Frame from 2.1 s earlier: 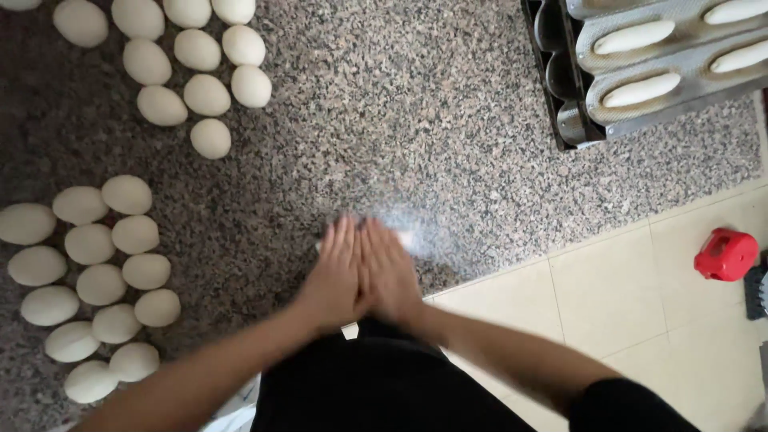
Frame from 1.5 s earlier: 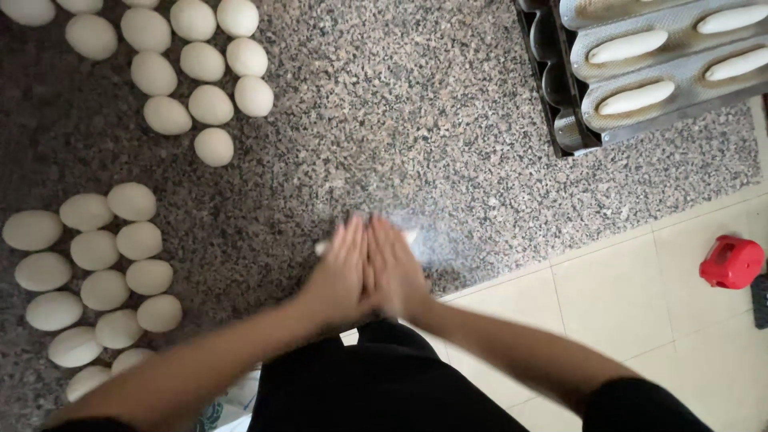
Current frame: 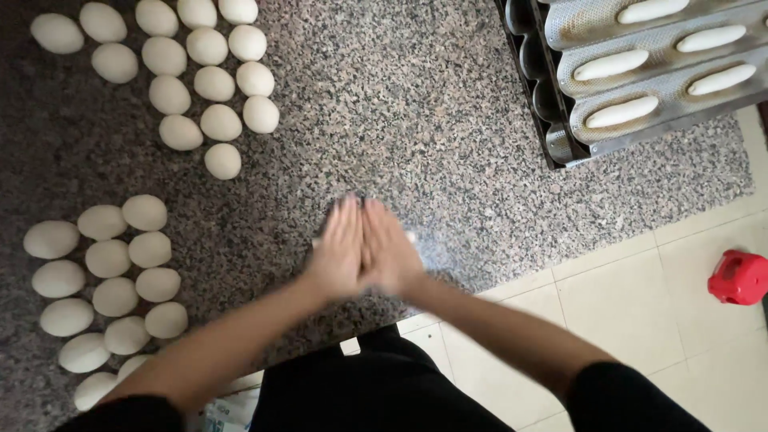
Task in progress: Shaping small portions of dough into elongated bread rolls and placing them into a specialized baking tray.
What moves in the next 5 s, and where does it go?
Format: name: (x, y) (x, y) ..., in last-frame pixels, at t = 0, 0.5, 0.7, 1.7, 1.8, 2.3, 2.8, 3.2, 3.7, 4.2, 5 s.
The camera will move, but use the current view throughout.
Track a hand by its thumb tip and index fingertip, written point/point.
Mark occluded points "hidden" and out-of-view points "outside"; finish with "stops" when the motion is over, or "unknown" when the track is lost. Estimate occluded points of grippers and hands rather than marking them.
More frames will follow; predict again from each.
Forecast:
elongated white dough roll: (364, 240) (368, 251) (369, 288) (493, 302) (515, 307) (583, 349) (670, 322) (731, 302) outside outside outside
left hand: (387, 256)/(360, 204) (380, 285)/(367, 240) (350, 324)/(352, 290) (490, 348)/(486, 329) (510, 357)/(509, 331) (590, 395)/(585, 366) (673, 348)/(673, 323) (750, 332)/(742, 309) outside outside outside
right hand: (342, 258)/(362, 205) (369, 274)/(372, 234) (393, 324)/(401, 281) (539, 346)/(526, 314) (561, 354)/(554, 324) (634, 404)/(634, 375) (729, 373)/(723, 346) outside outside outside outside

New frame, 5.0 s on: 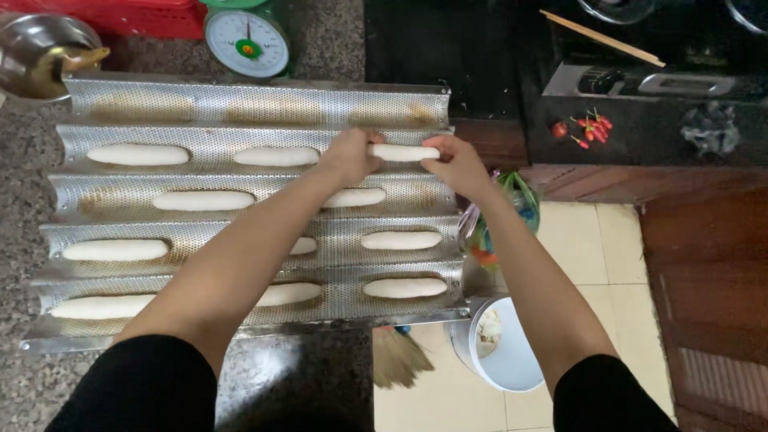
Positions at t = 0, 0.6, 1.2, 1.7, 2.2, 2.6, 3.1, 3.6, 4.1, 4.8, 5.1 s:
elongated white dough roll: (403, 152) (382, 137) stops
left hand: (379, 164)/(381, 146) (362, 165)/(359, 145) outside outside outside outside outside outside outside outside outside
right hand: (423, 164)/(424, 146) (438, 163)/(446, 138) (47, 311)/(38, 292) outside outside outside outside outside outside outside outside

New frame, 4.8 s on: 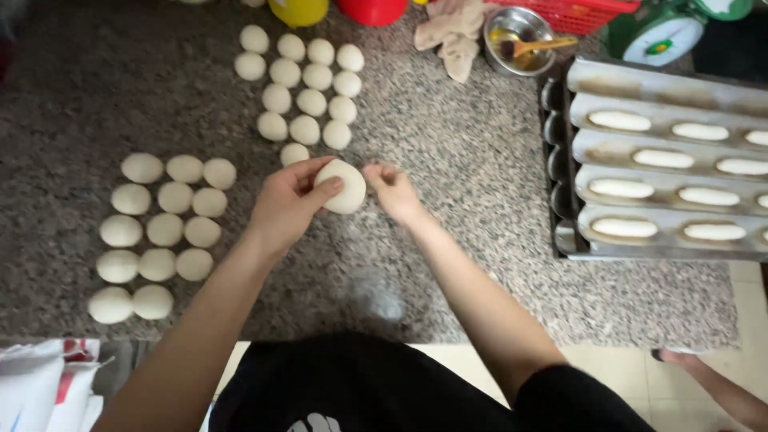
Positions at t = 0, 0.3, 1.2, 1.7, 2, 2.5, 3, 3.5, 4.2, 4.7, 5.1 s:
white dough portion: (341, 187) (427, 239) (492, 216) (478, 220) (445, 222) (474, 123) (422, 213) (410, 204) (406, 220) (414, 218) (409, 224)
left hand: (337, 181)/(334, 159) (422, 235)/(404, 196) (489, 200)/(481, 193) (448, 173)/(445, 201) (406, 183)/(428, 200) (396, 230)/(390, 222) (410, 202)/(416, 183) (405, 235)/(410, 212) (399, 249)/(407, 226) (398, 242)/(406, 214) (400, 255)/(403, 227)
right hand: (367, 169)/(364, 172) (437, 205)/(413, 219) (510, 202)/(470, 210) (534, 185)/(489, 202) (478, 197)/(429, 200) (452, 156)/(440, 130) (433, 219)/(428, 196) (417, 238)/(419, 209) (414, 255)/(417, 224) (418, 248)/(419, 219) (417, 256)/(413, 229)

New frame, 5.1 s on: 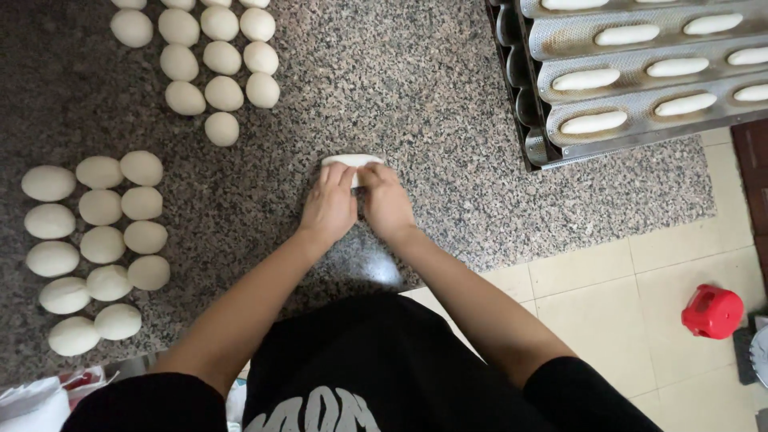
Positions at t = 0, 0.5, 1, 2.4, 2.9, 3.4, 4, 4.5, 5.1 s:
white dough portion: (353, 164) (352, 166) (354, 168) (353, 178) (351, 186) (356, 170) (362, 152) (356, 176) (358, 185)
left hand: (350, 199)/(350, 167) (354, 200)/(353, 171) (354, 203)/(353, 172) (350, 213)/(350, 184) (349, 230)/(345, 194) (362, 166)/(345, 135) (373, 112)/(340, 73) (376, 198)/(351, 151) (379, 218)/(359, 164)
right hand: (370, 196)/(362, 167) (368, 204)/(363, 174) (365, 210)/(363, 173) (365, 217)/(362, 184) (364, 222)/(357, 195) (351, 172)/(352, 139) (362, 106)/(378, 71) (340, 203)/(359, 151) (364, 198)/(361, 169)

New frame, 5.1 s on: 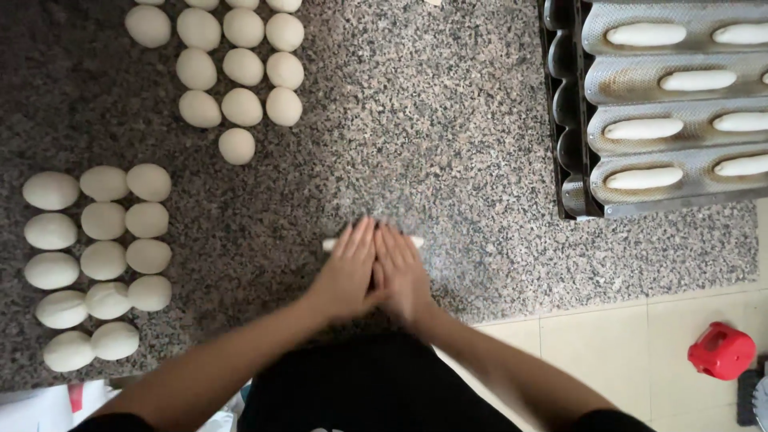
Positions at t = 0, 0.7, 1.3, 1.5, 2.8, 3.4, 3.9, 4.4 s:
white dough portion: (373, 244) (373, 233) (381, 251) (384, 259) (605, 385) (690, 320) (736, 80) (673, 12)
left hand: (393, 285)/(376, 222) (388, 243)/(375, 194) (403, 191)/(375, 137) (387, 278)/(376, 228) (550, 374)/(546, 339) (620, 309)/(626, 276) (680, 98)/(692, 66) (625, 19)/(633, 0)
right hand: (377, 255)/(378, 224) (369, 234)/(373, 198) (382, 181)/(407, 146) (384, 269)/(392, 234) (596, 374)/(589, 346) (677, 324)/(670, 294) (725, 95)/(718, 70) (666, 26)/(666, 3)

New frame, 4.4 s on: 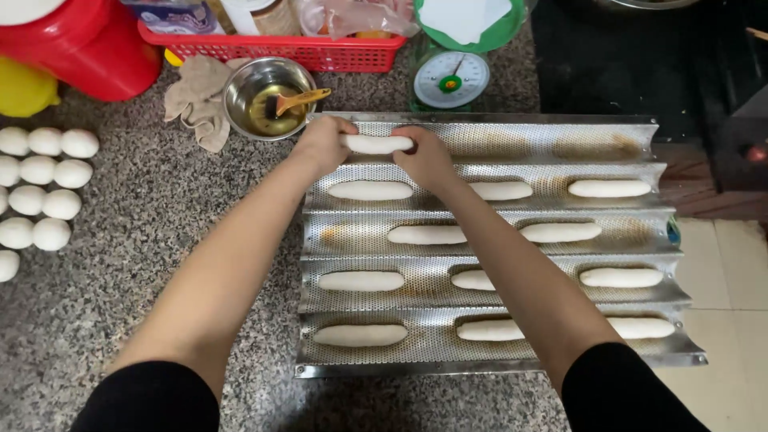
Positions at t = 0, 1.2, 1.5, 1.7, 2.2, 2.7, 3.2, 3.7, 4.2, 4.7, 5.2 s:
white dough portion: (377, 144) (335, 125) (335, 125) (335, 125) (335, 125) (335, 125) (335, 125) (335, 125) (335, 125) hidden hidden
left hand: (344, 151)/(353, 135) (94, 358)/(82, 321) (34, 414)/(35, 370) outside outside outside outside outside (22, 427)/(24, 377) outside outside
right hand: (393, 154)/(394, 135) (122, 415)/(122, 365) (78, 387)/(76, 316) (44, 398)/(32, 326) outside/(2, 279) outside/(4, 273) outside/(15, 282) outside/(15, 302) (50, 390)/(50, 401) outside outside

